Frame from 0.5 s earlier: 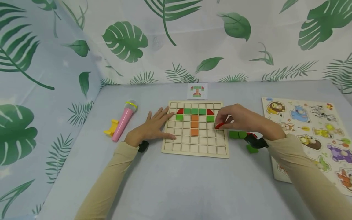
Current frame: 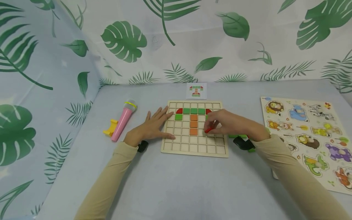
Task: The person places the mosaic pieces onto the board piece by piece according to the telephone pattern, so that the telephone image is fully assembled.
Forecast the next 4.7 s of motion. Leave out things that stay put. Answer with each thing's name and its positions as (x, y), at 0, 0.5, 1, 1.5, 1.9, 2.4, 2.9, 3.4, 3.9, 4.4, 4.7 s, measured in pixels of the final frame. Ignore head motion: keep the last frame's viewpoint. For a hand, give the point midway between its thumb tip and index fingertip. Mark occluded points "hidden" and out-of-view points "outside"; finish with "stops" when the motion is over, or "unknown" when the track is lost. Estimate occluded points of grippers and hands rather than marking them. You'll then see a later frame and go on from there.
red quarter-circle mosaic tile: (208, 130) (204, 130) (201, 132) stops
red quarter-circle mosaic tile: (251, 135) (251, 135) (251, 135) (251, 135) (251, 135) (251, 135) (251, 135) (251, 135) (249, 136) (251, 134) (242, 128)
right hand: (213, 134) (207, 133) (205, 131) (205, 131) (204, 131) (204, 131) (208, 132) (240, 129) (254, 138) (255, 137) (246, 129)

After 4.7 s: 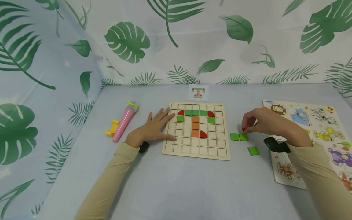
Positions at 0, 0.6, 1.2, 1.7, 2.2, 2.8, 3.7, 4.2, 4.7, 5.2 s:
red quarter-circle mosaic tile: (245, 130) (186, 127) (186, 133) stops
green square mosaic tile: (235, 137) (235, 137) (235, 137) (235, 137) (235, 137) (235, 137) (235, 137) (233, 135) (233, 135) (211, 128)
right hand: (249, 132) (192, 128) (191, 132) (191, 133) (190, 134) (191, 132) (237, 135) (237, 138) (237, 137) (216, 129)

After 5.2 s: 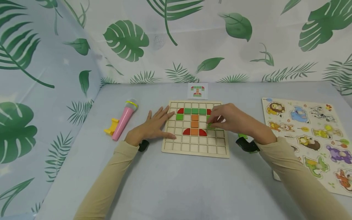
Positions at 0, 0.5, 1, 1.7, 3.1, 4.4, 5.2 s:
green square mosaic tile: (211, 126) (188, 132) (186, 138) stops
right hand: (215, 127) (192, 133) (190, 136) (190, 138) (199, 140) (244, 138) (246, 137)

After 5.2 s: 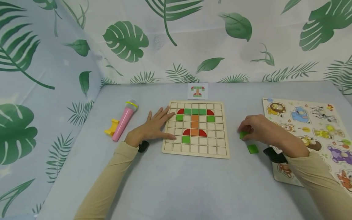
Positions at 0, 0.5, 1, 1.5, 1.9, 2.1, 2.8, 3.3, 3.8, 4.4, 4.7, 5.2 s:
green square mosaic tile: (243, 134) (225, 130) (196, 135) (195, 140) stops
right hand: (246, 137) (226, 133) (200, 137) (199, 140) (199, 141) (199, 141) (200, 140) (201, 142) (239, 137) (253, 149) stops

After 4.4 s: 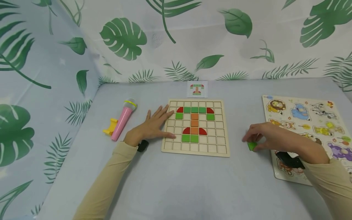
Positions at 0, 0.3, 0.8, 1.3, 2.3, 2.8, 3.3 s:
green square mosaic tile: (252, 145) (252, 145) (253, 146) (243, 144) (203, 138) stops
right hand: (253, 148) (254, 147) (256, 148) (247, 144) (209, 138) stops

